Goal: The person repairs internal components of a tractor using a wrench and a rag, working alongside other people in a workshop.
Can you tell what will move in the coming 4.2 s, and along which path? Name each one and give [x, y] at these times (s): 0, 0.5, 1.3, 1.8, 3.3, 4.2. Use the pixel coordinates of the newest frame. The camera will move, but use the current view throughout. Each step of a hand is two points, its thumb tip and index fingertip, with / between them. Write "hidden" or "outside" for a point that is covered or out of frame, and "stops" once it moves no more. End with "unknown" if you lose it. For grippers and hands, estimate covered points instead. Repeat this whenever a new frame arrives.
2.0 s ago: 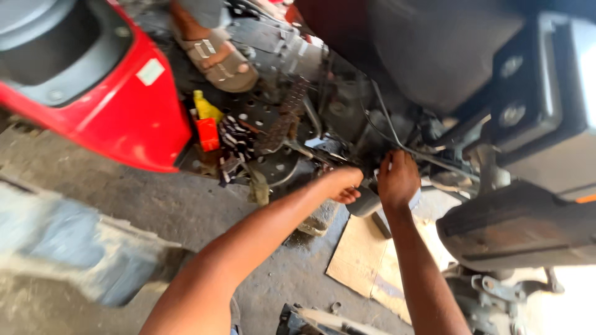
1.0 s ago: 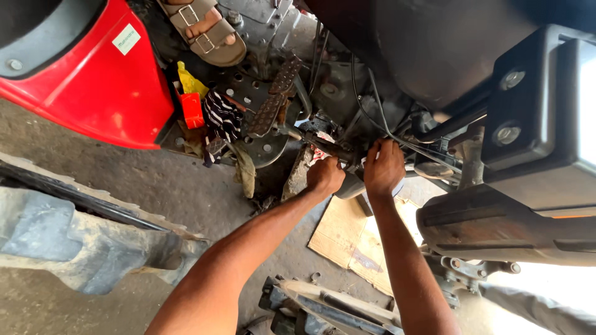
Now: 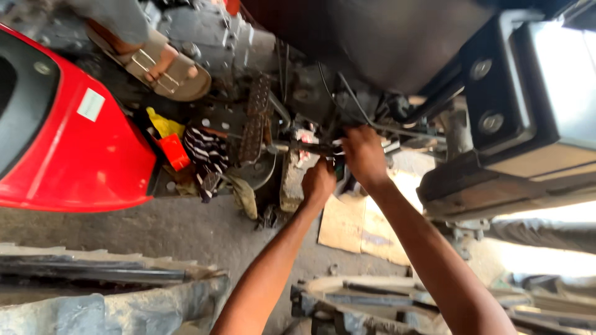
white and navy rag: hidden hidden [338, 275] outside hidden hidden
left hand: [331, 162]/[328, 166] [329, 166]/[327, 162] [339, 182]/[340, 186] outside unknown
right hand: [344, 144]/[348, 138] [333, 146]/[335, 141] [343, 245]/[336, 241] outside outside unknown

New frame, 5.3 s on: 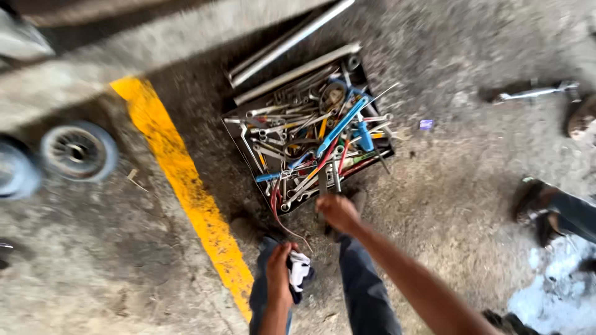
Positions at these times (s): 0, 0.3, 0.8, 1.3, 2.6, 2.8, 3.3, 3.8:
white and navy rag: [299, 272] [292, 238] [292, 226] [292, 225] [284, 217] stops
left hand: [287, 246]/[294, 249] [278, 217]/[283, 217] [283, 204]/[288, 206] [282, 204]/[288, 205] [273, 199]/[280, 199] [272, 197]/[278, 196] stops
right hand: [319, 210]/[320, 209] [316, 146]/[314, 139] [322, 144]/[319, 141] [293, 149]/[292, 144] [298, 166]/[290, 151] [300, 165]/[297, 158] [300, 139]/[300, 141] [357, 130]/[353, 134]

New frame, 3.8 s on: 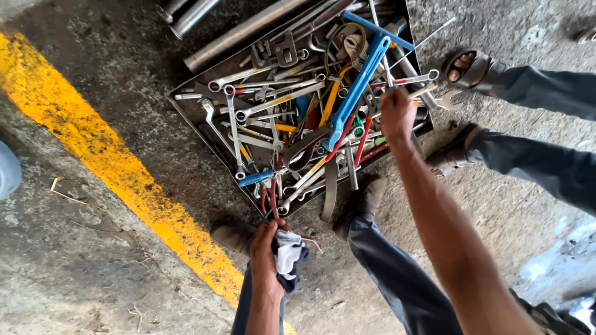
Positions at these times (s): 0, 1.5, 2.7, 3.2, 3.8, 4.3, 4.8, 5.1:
white and navy rag: [289, 258] [292, 256] outside outside outside outside outside outside
left hand: [273, 224]/[280, 224] [274, 230]/[283, 231] outside outside outside outside outside outside
right hand: [390, 98]/[383, 103] [328, 201]/[315, 191] outside outside outside outside outside outside

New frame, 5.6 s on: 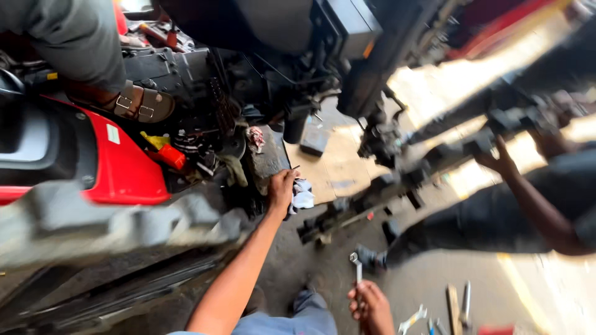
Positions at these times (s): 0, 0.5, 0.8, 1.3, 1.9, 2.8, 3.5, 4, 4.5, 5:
white and navy rag: [302, 195] [287, 149] [289, 149] [287, 142] [287, 145] [285, 140] [283, 142] [268, 156] [279, 141] [282, 141]
ring wrench with yellow band: [359, 284] [344, 183] [330, 162] [326, 164] [324, 169] [330, 177] [322, 169] [313, 148] [300, 119] [297, 131]
left hand: [293, 172]/[294, 175] [280, 129]/[276, 131] [282, 129]/[282, 133] [281, 122]/[284, 130] [282, 127]/[286, 132] [282, 122]/[280, 127] [281, 121]/[279, 134] [269, 141]/[267, 142] [282, 123]/[285, 128] [282, 121]/[285, 128]
right hand: [361, 281]/[355, 280] [340, 176]/[337, 181] [328, 153]/[324, 158] [322, 154]/[318, 160] [319, 158]/[315, 164] [325, 165]/[321, 170] [320, 161]/[315, 163] [316, 148]/[308, 148] [300, 129]/[301, 134] [302, 131]/[301, 135]

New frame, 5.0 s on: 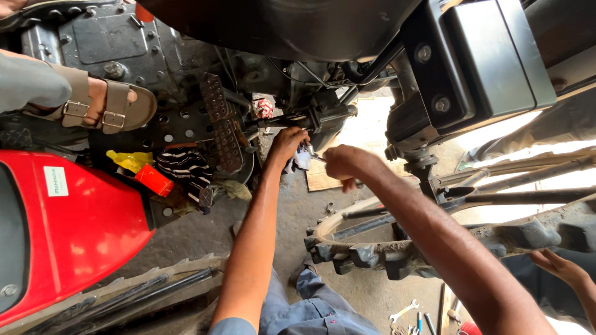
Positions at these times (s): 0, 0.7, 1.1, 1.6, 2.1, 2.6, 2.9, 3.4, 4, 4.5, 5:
white and navy rag: [302, 158] [294, 158] [287, 157] [294, 159] [300, 152] [297, 146] [288, 125] [291, 128] stops
ring wrench with yellow band: [326, 160] [320, 165] [315, 164] [313, 164] [321, 188] [329, 211] [334, 225] [316, 218] [314, 210] [317, 211] [317, 214]
left hand: [305, 132]/[308, 139] [298, 128]/[302, 137] [289, 135]/[289, 136] [297, 130]/[299, 137] [315, 135]/[313, 141] [320, 136]/[318, 139] [284, 100]/[282, 102] [294, 109]/[293, 110] [297, 112]/[296, 116] stops
right hand: [333, 164]/[330, 164] [327, 172]/[319, 164] [329, 177]/[321, 166] [323, 179]/[318, 172] [321, 195]/[316, 195] unknown

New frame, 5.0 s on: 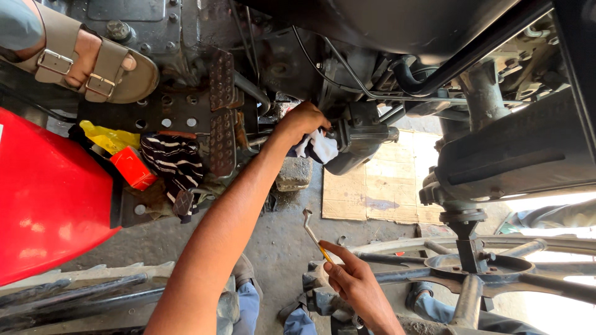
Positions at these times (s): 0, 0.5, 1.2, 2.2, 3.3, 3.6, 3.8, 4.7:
ring wrench with yellow band: [325, 253] [329, 259] [349, 234] [361, 130] [368, 134] [345, 114] [339, 108] [329, 97]
left hand: [329, 126]/[326, 128] [326, 122]/[322, 127] [328, 126]/[327, 129] [302, 119]/[307, 117] [325, 126]/[325, 122] stops
right hand: [326, 261]/[319, 245] [330, 267]/[324, 252] [341, 243]/[336, 241] [345, 134]/[345, 134] [356, 140]/[355, 130] [338, 121]/[341, 115] [333, 114]/[336, 107] [328, 106]/[332, 102]

